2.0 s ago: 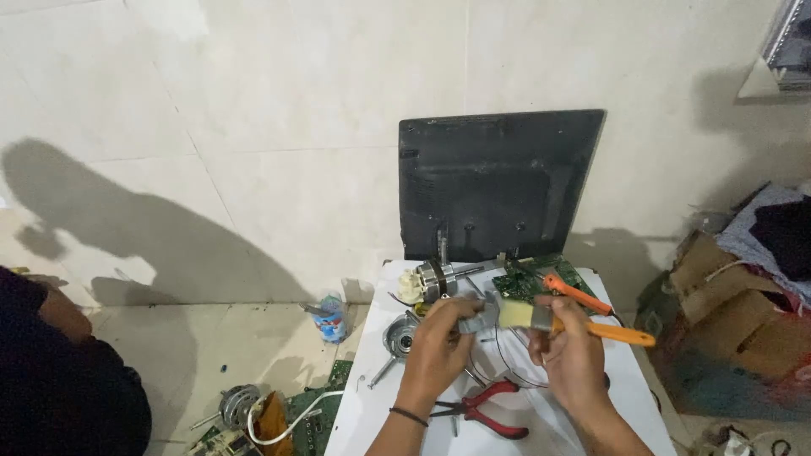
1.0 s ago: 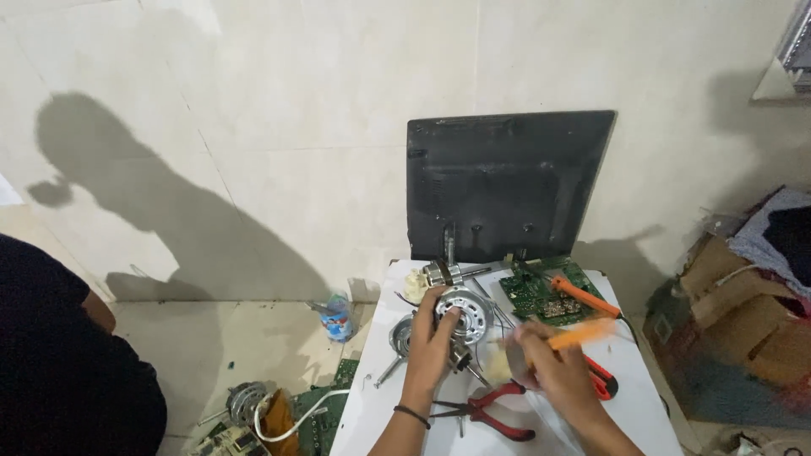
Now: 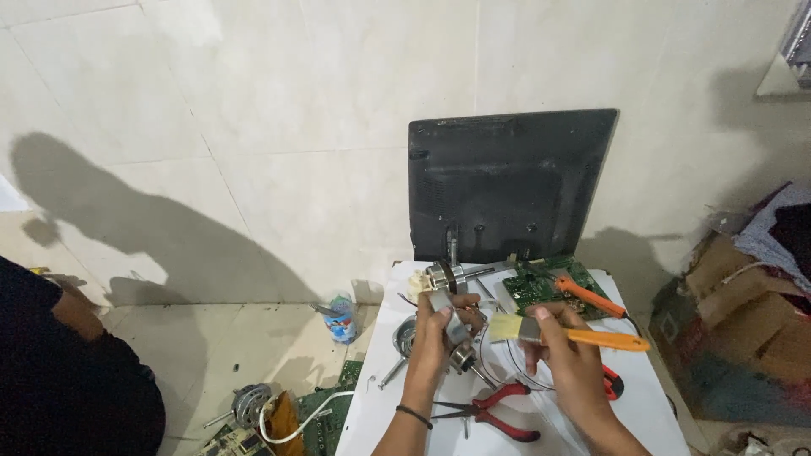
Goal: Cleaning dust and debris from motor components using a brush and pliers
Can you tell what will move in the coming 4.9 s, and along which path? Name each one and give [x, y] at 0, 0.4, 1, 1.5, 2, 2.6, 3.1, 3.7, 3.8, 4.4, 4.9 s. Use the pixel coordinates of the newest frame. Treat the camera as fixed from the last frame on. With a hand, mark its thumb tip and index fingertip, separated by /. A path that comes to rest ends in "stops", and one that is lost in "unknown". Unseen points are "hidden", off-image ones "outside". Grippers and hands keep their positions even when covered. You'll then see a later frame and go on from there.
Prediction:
silver round motor end cap: [450, 317] [468, 325] [474, 327] [475, 331] [464, 315] [460, 312] [458, 316] [464, 323] [466, 324] [480, 325] [478, 320]
orange-handled paintbrush: [566, 336] [534, 356] [533, 353] [537, 348] [538, 359] [534, 362] [562, 329] [529, 352] [536, 359] [548, 344] [543, 348]
left hand: [444, 306]/[444, 286] [450, 309]/[468, 300] [450, 310]/[469, 313] [450, 311]/[469, 326] [461, 311]/[463, 287] [458, 310]/[456, 284] [431, 301]/[454, 285] [438, 307]/[450, 306] [439, 302]/[457, 296] [480, 335]/[463, 304] [479, 325]/[473, 288]
right hand: [544, 317]/[527, 314] [519, 339]/[502, 357] [507, 345]/[490, 334] [516, 335]/[500, 324] [524, 338]/[506, 359] [526, 335]/[507, 364] [555, 314]/[542, 305] [509, 343]/[500, 329] [516, 347]/[506, 349] [511, 328]/[516, 302] [501, 341]/[500, 327]

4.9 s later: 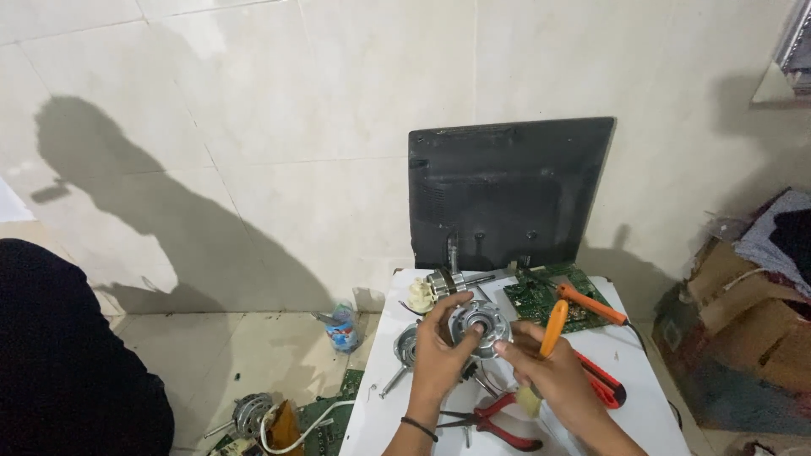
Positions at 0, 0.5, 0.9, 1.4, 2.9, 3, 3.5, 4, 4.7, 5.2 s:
orange-handled paintbrush: [544, 356] [540, 358] [570, 343] [541, 352] [551, 348] [552, 348] [551, 350] [553, 351] [556, 361] [557, 361]
left hand: [480, 334]/[473, 296] [479, 329]/[471, 298] [457, 311]/[458, 302] [465, 313]/[469, 307] [478, 338]/[477, 293] [478, 337]/[477, 293] [476, 323]/[476, 305] [477, 323]/[478, 308] [476, 336]/[480, 295] [476, 328]/[482, 300]
right hand: [502, 350]/[501, 335] [502, 346]/[494, 342] [587, 309]/[535, 330] [518, 339]/[506, 331] [514, 338]/[507, 332] [514, 338]/[507, 329] [515, 341]/[508, 326] [516, 341]/[509, 323] [507, 347]/[512, 326] [509, 346]/[515, 318]

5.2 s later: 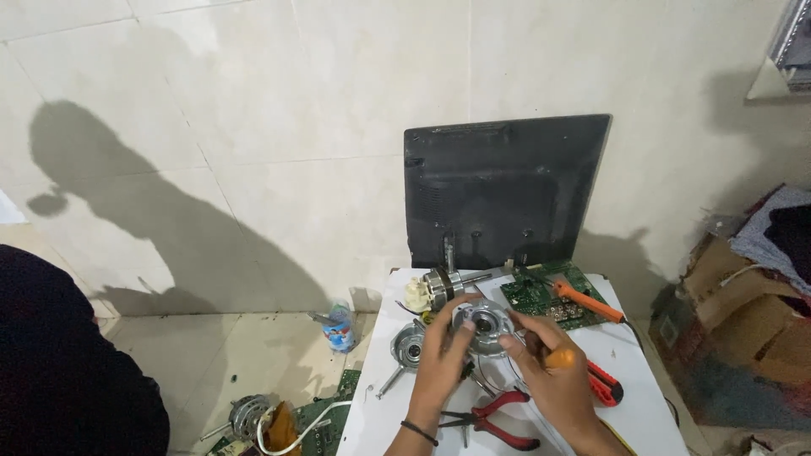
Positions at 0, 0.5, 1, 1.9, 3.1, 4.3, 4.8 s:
silver round motor end cap: [484, 326] [500, 323] [501, 327] [503, 328] [496, 343] [491, 334] [493, 323]
orange-handled paintbrush: [553, 360] [535, 361] [535, 363] [538, 364] [535, 375] [553, 351] [557, 348]
left hand: [471, 327]/[478, 299] [484, 330]/[482, 304] [483, 331]/[485, 306] [490, 337]/[489, 306] [500, 351]/[499, 307] [519, 370]/[494, 302] [483, 336]/[475, 296]
right hand: [505, 345]/[510, 317] [499, 349]/[511, 317] [501, 352]/[510, 319] [515, 355]/[516, 319] [504, 366]/[501, 337] [538, 322]/[510, 324] [528, 334]/[523, 313]

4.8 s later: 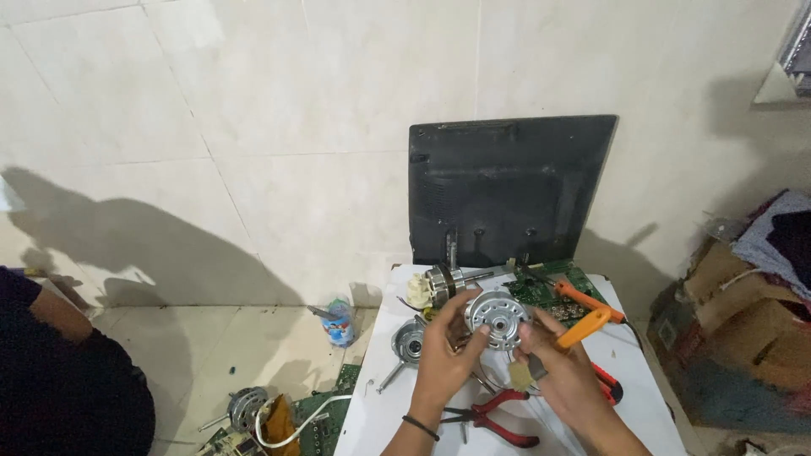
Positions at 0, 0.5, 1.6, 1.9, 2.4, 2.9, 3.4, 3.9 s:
silver round motor end cap: [497, 320] [494, 326] [482, 328] [459, 307] [426, 294] [433, 298] [453, 307] [465, 313]
orange-handled paintbrush: [559, 347] [554, 352] [549, 346] [545, 338] [525, 344] [521, 372] stops
left hand: [488, 333]/[480, 293] [484, 335]/[482, 297] [482, 324]/[478, 301] [454, 308]/[442, 292] [418, 297]/[409, 289] [425, 298]/[415, 291] [444, 303]/[437, 293] [454, 307]/[450, 298]
right hand: [532, 332]/[525, 312] [511, 340]/[511, 314] [512, 337]/[517, 309] [527, 330]/[540, 313] [511, 345]/[511, 317] [504, 381]/[508, 370] [509, 356]/[498, 340] [508, 359]/[503, 347]

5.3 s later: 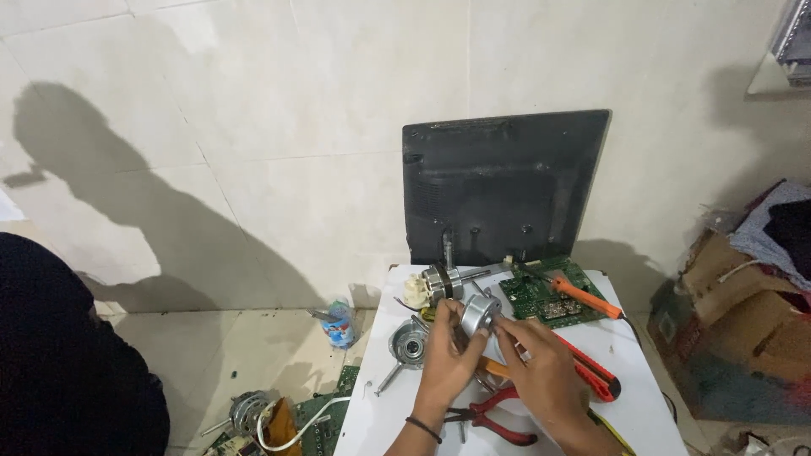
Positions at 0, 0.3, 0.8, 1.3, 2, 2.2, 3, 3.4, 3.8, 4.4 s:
left hand: [482, 334]/[473, 313] [487, 338]/[475, 321] [480, 336]/[471, 315] [470, 326]/[462, 304] [488, 336]/[478, 314] [493, 334]/[482, 314] [472, 320]/[473, 310] [489, 330]/[481, 313] [491, 333]/[481, 313] [456, 310]/[464, 304]

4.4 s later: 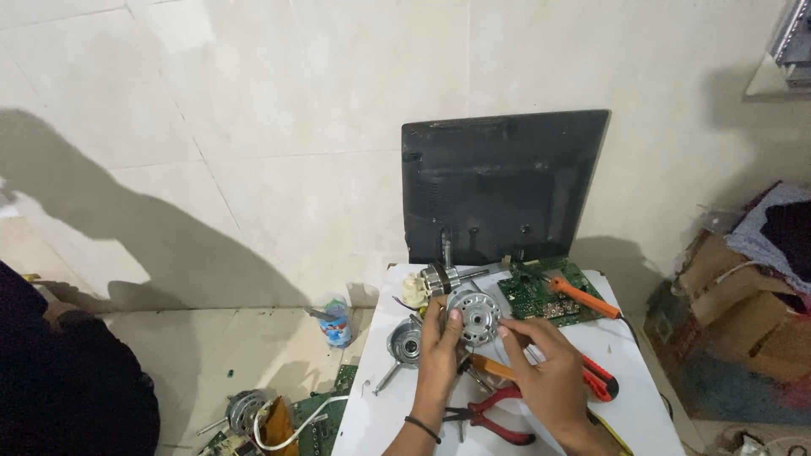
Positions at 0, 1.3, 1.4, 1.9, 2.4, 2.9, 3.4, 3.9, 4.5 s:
silver round motor end cap: [475, 318] [479, 329] [477, 328] [479, 329] [481, 330] [472, 324] [469, 323] [444, 308] [438, 300]
small metal screw: [498, 324] [497, 330] [508, 329] [487, 336] [493, 331] [498, 326] [492, 330] [497, 345] hidden
left hand: [455, 310]/[463, 304] [469, 318]/[467, 306] [462, 314]/[468, 307] [469, 317]/[469, 306] [474, 323]/[473, 310] [454, 311]/[461, 302] [451, 312]/[458, 301] [446, 308]/[433, 293] [440, 308]/[423, 288]
right hand: [504, 339]/[503, 325] [506, 341]/[502, 327] [516, 335]/[516, 321] [495, 349]/[491, 332] [496, 355]/[492, 335] [507, 340]/[508, 328] [502, 345]/[500, 330] [507, 355]/[502, 345] [488, 377]/[491, 363]

